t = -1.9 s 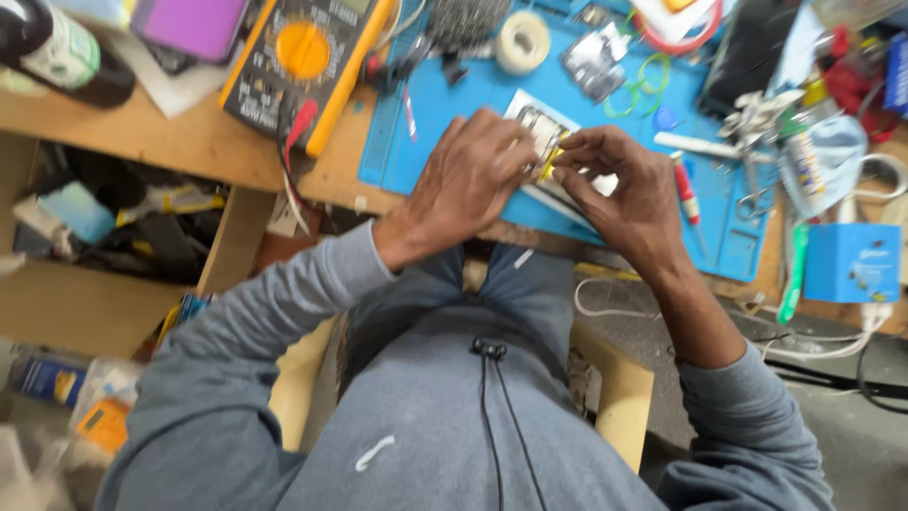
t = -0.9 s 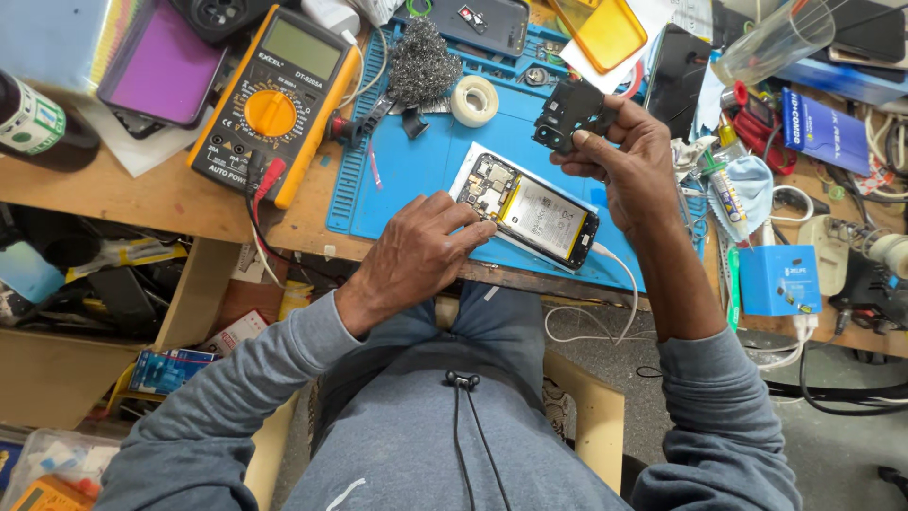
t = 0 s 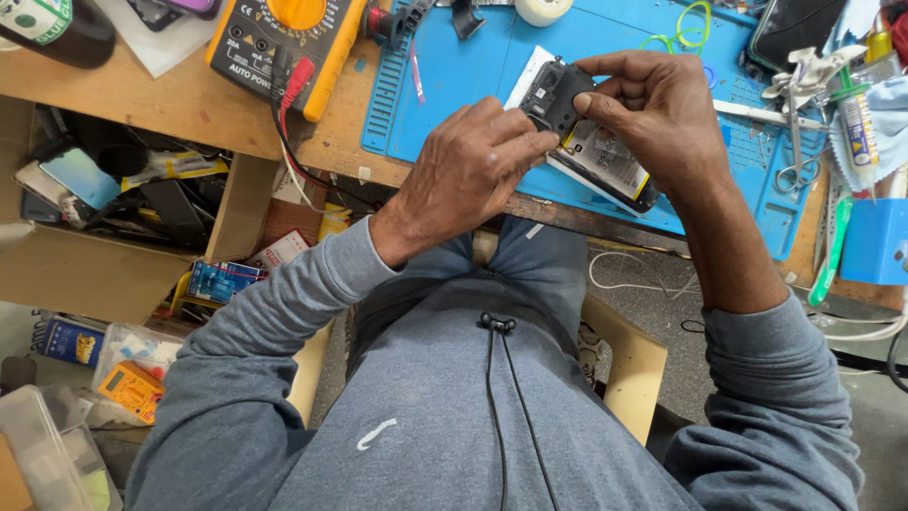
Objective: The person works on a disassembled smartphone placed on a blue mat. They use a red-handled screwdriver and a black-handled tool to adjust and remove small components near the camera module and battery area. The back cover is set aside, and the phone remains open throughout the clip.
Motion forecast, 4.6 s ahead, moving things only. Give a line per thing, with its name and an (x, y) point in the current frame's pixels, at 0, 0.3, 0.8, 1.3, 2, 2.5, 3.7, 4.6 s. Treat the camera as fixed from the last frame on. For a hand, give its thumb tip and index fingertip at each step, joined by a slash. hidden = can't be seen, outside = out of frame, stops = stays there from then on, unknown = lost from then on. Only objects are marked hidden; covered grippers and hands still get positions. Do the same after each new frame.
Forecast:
black motherboard cover plate: (556, 97) (561, 105) (570, 102) (572, 98) (567, 98) (550, 91) (522, 88) (550, 79)
left hand: (538, 162)/(554, 137) (527, 136)/(553, 87) (545, 128)/(542, 100) (564, 129)/(563, 96) (567, 111)/(548, 105) (551, 106)/(537, 102) (501, 87)/(494, 78) (522, 131)/(545, 92)
right hand: (577, 103)/(576, 69) (583, 103)/(590, 70) (605, 89)/(603, 59) (590, 122)/(585, 104) (601, 80)/(614, 82) (578, 103)/(580, 90) (551, 112)/(561, 102) (583, 90)/(583, 76)

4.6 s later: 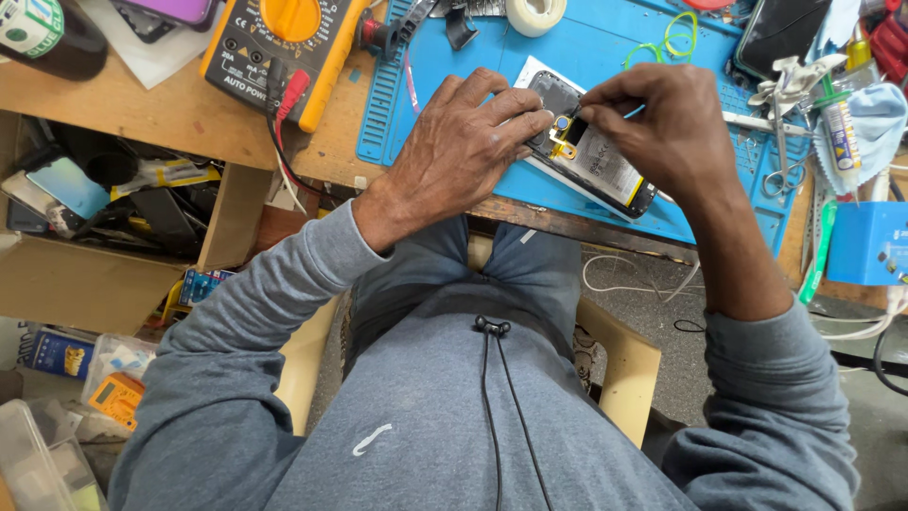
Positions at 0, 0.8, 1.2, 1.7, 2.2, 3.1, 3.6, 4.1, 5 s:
black motherboard cover plate: (553, 102) (583, 108) (592, 112) (579, 130) (578, 118) (584, 127) (575, 135) (573, 128) (589, 119)
left hand: (526, 155)/(549, 116) (552, 153)/(570, 109) (568, 130)/(570, 121) (569, 128)/(574, 100) (541, 147)/(569, 85) (545, 156)/(575, 92) (554, 147)/(586, 97) (553, 158)/(575, 100) (508, 197)/(549, 150)
right hand: (586, 111)/(586, 97) (595, 141)/(601, 127) (617, 150)/(620, 136) (607, 108)/(607, 108) (608, 137)/(603, 109) (632, 140)/(605, 105) (574, 162)/(598, 104) (568, 163)/(603, 99) (610, 212)/(644, 151)

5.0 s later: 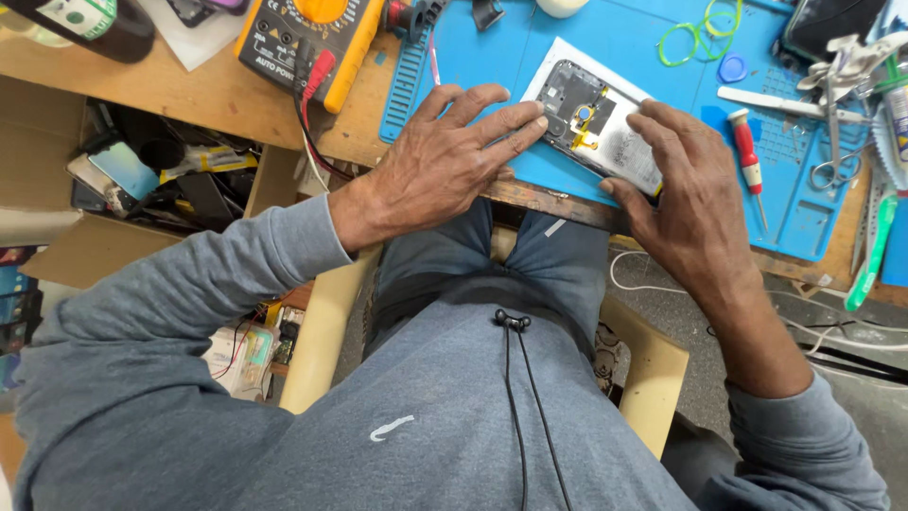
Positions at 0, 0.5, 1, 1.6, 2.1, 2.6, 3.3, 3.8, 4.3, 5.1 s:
red-handled screwdriver: (749, 162) (749, 162) (758, 129) (683, 44) (693, 80) (689, 88) (687, 87) (632, 98) (637, 102) (634, 90)
left hand: (502, 169)/(540, 121) (528, 176)/(550, 111) (538, 181)/(554, 110) (536, 180)/(552, 115) (532, 178)/(552, 118) (530, 179)/(552, 119) (534, 176)/(554, 118) (533, 178)/(560, 123) (539, 175)/(563, 120) (558, 126)/(566, 106)
right hand: (604, 187)/(635, 123) (640, 168)/(655, 117) (752, 150)/(772, 129) (660, 67)/outside (676, 95)/(766, 33) (664, 96)/(747, 46) (661, 104)/(745, 49) (614, 117)/(653, 66) (605, 110)/(635, 64) (604, 118)/(641, 71)

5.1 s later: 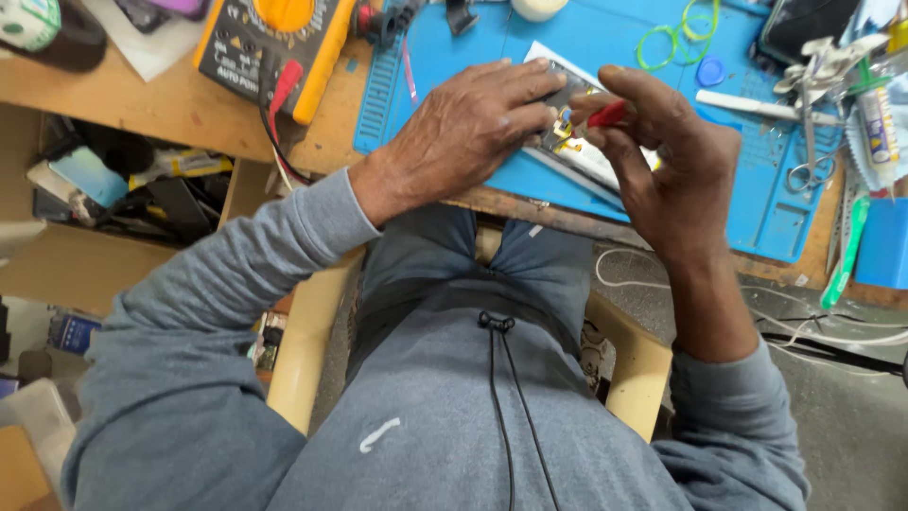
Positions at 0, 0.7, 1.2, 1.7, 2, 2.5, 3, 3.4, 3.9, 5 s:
red-handled screwdriver: (604, 115) (599, 118) (662, 93) outside outside (708, 25) (703, 34) (701, 35) (708, 36) (702, 34)
left hand: (536, 136)/(543, 116) (530, 133)/(541, 117) (534, 144)/(566, 87) (529, 150)/(564, 88) (531, 151)/(568, 87) (532, 154)/(566, 89) (531, 154)/(564, 87) (545, 153)/(575, 77) (561, 146)/(584, 73) (554, 149)/(575, 76)
right hand: (580, 130)/(614, 86) (571, 134)/(603, 86) (637, 106)/(669, 87) outside outside (674, 12)/outside (673, 19)/outside (671, 23)/outside (677, 21)/outside (665, 27)/outside

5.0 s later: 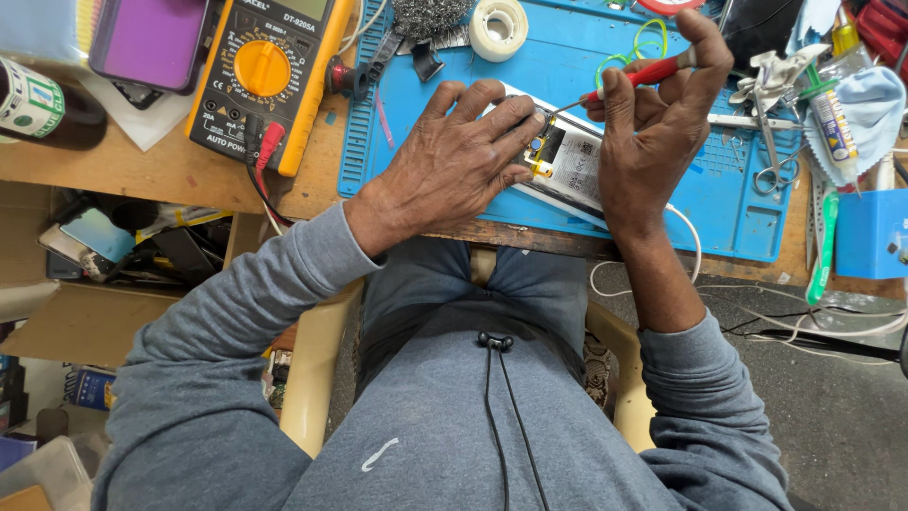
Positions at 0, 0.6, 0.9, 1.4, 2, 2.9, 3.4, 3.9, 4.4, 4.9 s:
red-handled screwdriver: (638, 75) (591, 66) (591, 59) (583, 69) (570, 85) (586, 70) outside outside (661, 106) (792, 86)
grey phone back cover: outside outside outside outside outside outside outside outside (614, 48) (616, 71)
roll of whitish tape: (497, 28) (497, 28) (497, 28) (497, 28) (497, 28) (497, 28) (497, 28) (505, 22) (486, 21) (464, 21)
left hand: (525, 181)/(536, 116) (517, 182)/(538, 116) (515, 183)/(533, 119) (513, 184)/(538, 117) (509, 180)/(531, 119) (519, 183)/(540, 120) (520, 178)/(539, 118) (513, 89)/(536, 34) (463, 12)/(484, 6) (489, 151)/(506, 110)
right hand: (608, 71)/(679, 37) (564, 67)/(583, 18) (564, 59)/(597, 20) (562, 75)/(579, 17) (542, 88)/(573, 22) (564, 84)/(579, 15) outside outside (659, 109)/(675, 101) (826, 17)/(770, 50)

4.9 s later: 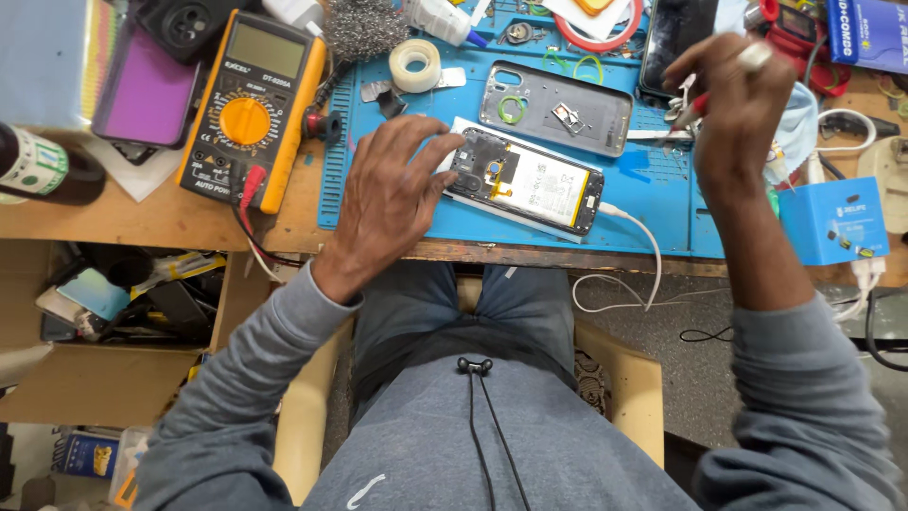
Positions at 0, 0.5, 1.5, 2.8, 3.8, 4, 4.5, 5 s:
red-handled screwdriver: (705, 99) (626, 56) (550, 151) (526, 159) (463, 140) (471, 134) (471, 143) (465, 143)
left hand: (450, 177)/(458, 139) (451, 173)/(453, 130) (436, 187)/(440, 155) (452, 206)/(452, 137) (476, 198)/(483, 129) (475, 200)/(479, 125) (476, 198)/(481, 124) (448, 182)/(479, 143)
right hand: (718, 40)/(682, 71) (604, 63)/(641, 22) (522, 149)/(568, 118) (500, 161)/(535, 123) (453, 154)/(445, 97) (460, 148)/(460, 106) (465, 155)/(462, 119) (464, 154)/(447, 115)

